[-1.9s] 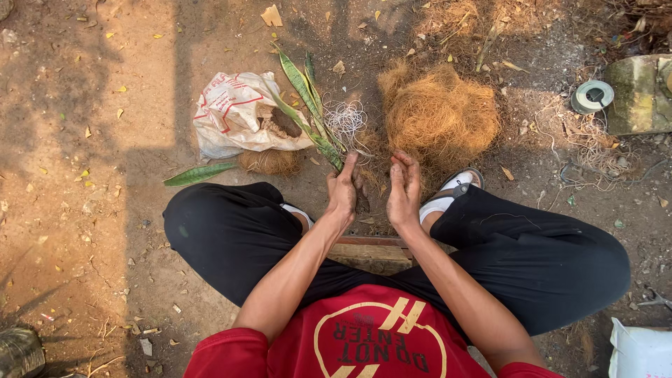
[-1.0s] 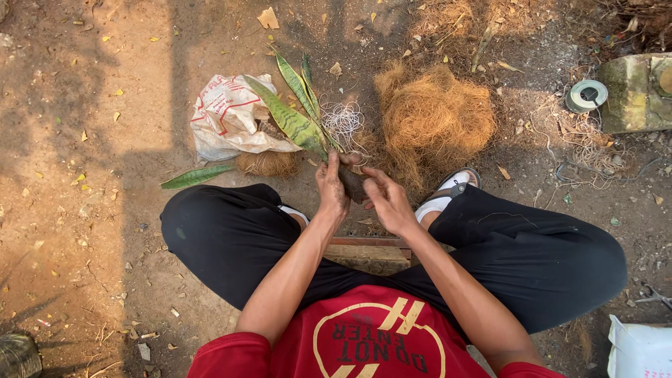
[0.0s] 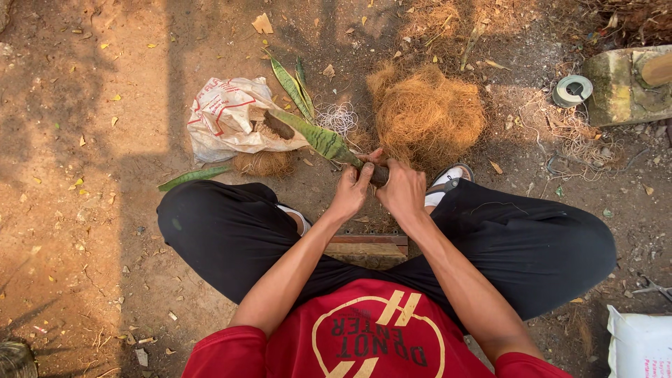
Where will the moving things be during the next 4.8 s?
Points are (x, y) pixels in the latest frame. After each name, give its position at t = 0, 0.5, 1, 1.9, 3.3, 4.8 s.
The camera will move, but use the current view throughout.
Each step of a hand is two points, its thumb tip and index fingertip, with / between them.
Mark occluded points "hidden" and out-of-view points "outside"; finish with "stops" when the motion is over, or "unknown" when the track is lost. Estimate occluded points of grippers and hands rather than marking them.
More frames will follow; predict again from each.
snake plant leaf with soil ball: (349, 156) (356, 158) (354, 158) (355, 156) (349, 153) (325, 162)
left hand: (373, 164)/(380, 152) (375, 165)/(382, 156) (374, 168)/(384, 160) (373, 170)/(383, 162) (361, 162)/(369, 164) (343, 158)/(343, 164)
right hand: (388, 189)/(388, 163) (379, 189)/(377, 173) (371, 190)/(377, 190) (369, 191)/(375, 189) (359, 198)/(365, 184) (348, 203)/(359, 193)

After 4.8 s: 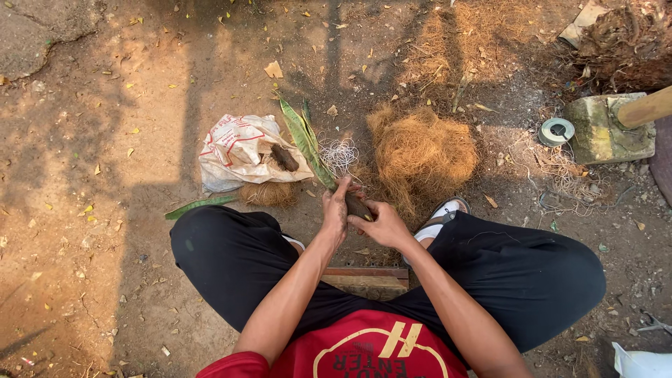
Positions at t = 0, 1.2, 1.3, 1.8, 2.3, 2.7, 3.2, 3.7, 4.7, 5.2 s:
snake plant leaf with soil ball: (329, 183) (327, 180) (328, 178) (322, 180) (324, 178) (311, 180) (312, 180) (316, 180) (322, 182) (354, 187)
left hand: (346, 178)/(346, 184) (344, 173)/(345, 191) (340, 171)/(342, 176) (337, 172)/(344, 180) (336, 171)/(342, 183) (318, 169)/(329, 183) (320, 172)/(330, 185) (326, 173)/(335, 187) (331, 172)/(340, 189) (367, 187)/(374, 195)

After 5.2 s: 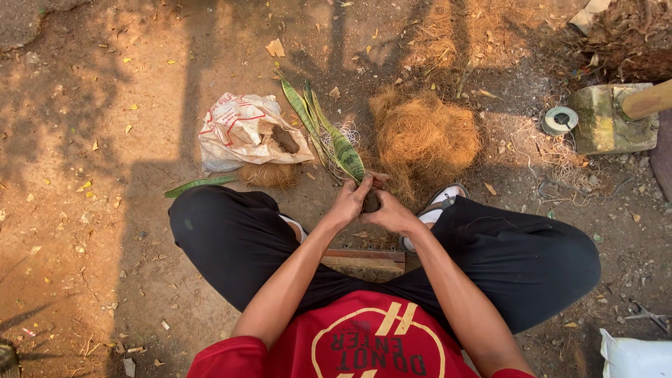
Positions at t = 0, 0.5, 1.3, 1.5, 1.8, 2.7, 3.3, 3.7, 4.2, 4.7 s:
snake plant leaf with soil ball: (357, 173) (356, 157) (356, 156) (366, 158) (384, 151) (380, 128) (384, 131) (388, 137) (380, 137) (374, 138)
left hand: (371, 174)/(378, 181) (387, 187)/(385, 179) (357, 162)/(356, 166) (358, 165)/(353, 157) (360, 161)/(361, 165) (363, 158)/(356, 157) (367, 138)/(362, 154) (366, 156)/(355, 161) (358, 156)/(353, 160) (354, 160)/(378, 195)
right hand: (357, 220)/(356, 202) (364, 203)/(367, 182) (363, 172)/(368, 160) (364, 169)/(364, 169) (373, 151)/(366, 165) (377, 136)/(361, 150) (383, 145)/(369, 154) (379, 147)/(367, 156) (379, 154)/(369, 157) (374, 155)/(364, 170)

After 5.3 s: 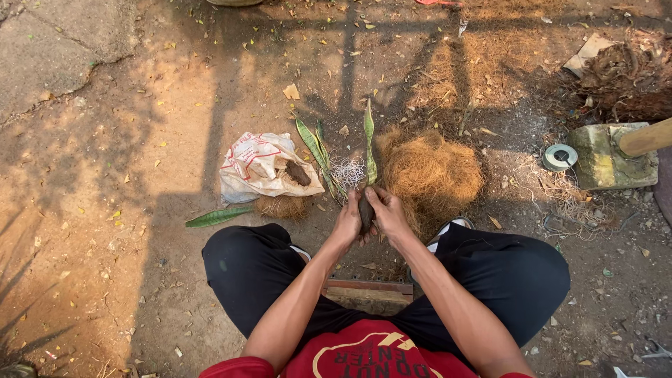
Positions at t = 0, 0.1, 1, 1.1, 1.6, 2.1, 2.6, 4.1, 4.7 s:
snake plant leaf with soil ball: (371, 177) (370, 179) (366, 179) (366, 180) (358, 181) (340, 181) (318, 175) (305, 184) (308, 183)
left hand: (350, 191)/(369, 220) (351, 194)/(368, 224) (355, 190)/(364, 215) (355, 190)/(367, 214) (367, 202)/(371, 204) (352, 187)/(354, 197) (325, 177)/(342, 182) (317, 177)/(331, 191) (318, 175)/(334, 182)
right hand: (368, 193)/(362, 196) (367, 194)/(365, 197) (372, 194)/(353, 196) (364, 190)/(353, 201) (363, 195)/(353, 193) (368, 189)/(365, 184) (359, 197)/(357, 205) (343, 223)/(347, 214) (342, 227)/(354, 189)

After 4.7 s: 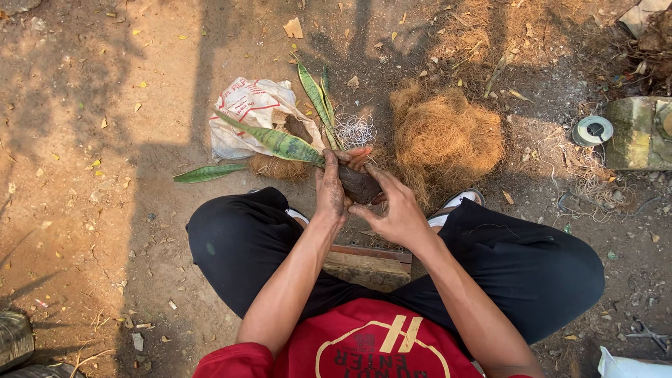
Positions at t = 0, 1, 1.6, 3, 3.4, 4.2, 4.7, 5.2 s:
snake plant leaf with soil ball: (316, 159) (353, 172) (355, 171) (324, 182) (332, 176) (346, 163) (327, 171) (308, 183)
left hand: (329, 149)/(347, 158) (371, 176)/(381, 193) (373, 174)/(387, 184) (343, 162)/(347, 179) (359, 160)/(354, 171) (366, 166)/(370, 168) (342, 166)/(348, 173) (317, 169)/(332, 185)
right hand: (353, 212)/(371, 168) (359, 230)/(362, 173) (361, 228)/(367, 203) (361, 213)/(361, 194) (359, 208)/(365, 190) (363, 226)/(367, 214) (362, 209)/(361, 206) (360, 206)/(370, 189)

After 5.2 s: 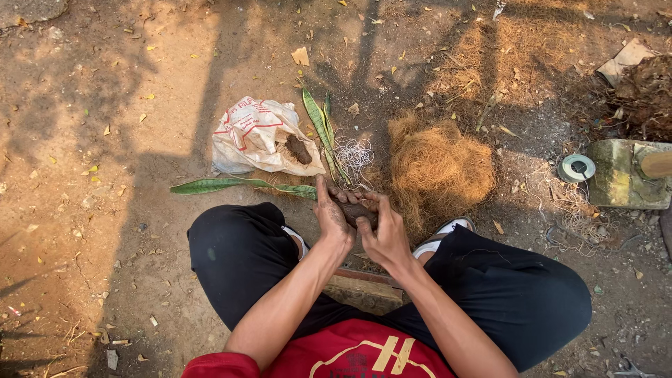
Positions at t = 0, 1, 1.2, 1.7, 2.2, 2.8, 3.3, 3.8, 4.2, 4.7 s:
left hand: (319, 180)/(333, 196) (339, 182)/(351, 194) (336, 182)/(342, 194) (329, 180)/(335, 197) (323, 179)/(335, 202) (314, 177)/(327, 196) (319, 178)/(331, 196) (315, 174)/(328, 190) stops
right hand: (360, 217)/(369, 203) (385, 197)/(376, 228) (377, 203)/(369, 217) (370, 203)/(367, 208) (367, 203)/(364, 211) (350, 221)/(363, 201) (360, 215)/(366, 206) (359, 224)/(365, 200) (361, 215)/(363, 199) (364, 224)/(365, 202)

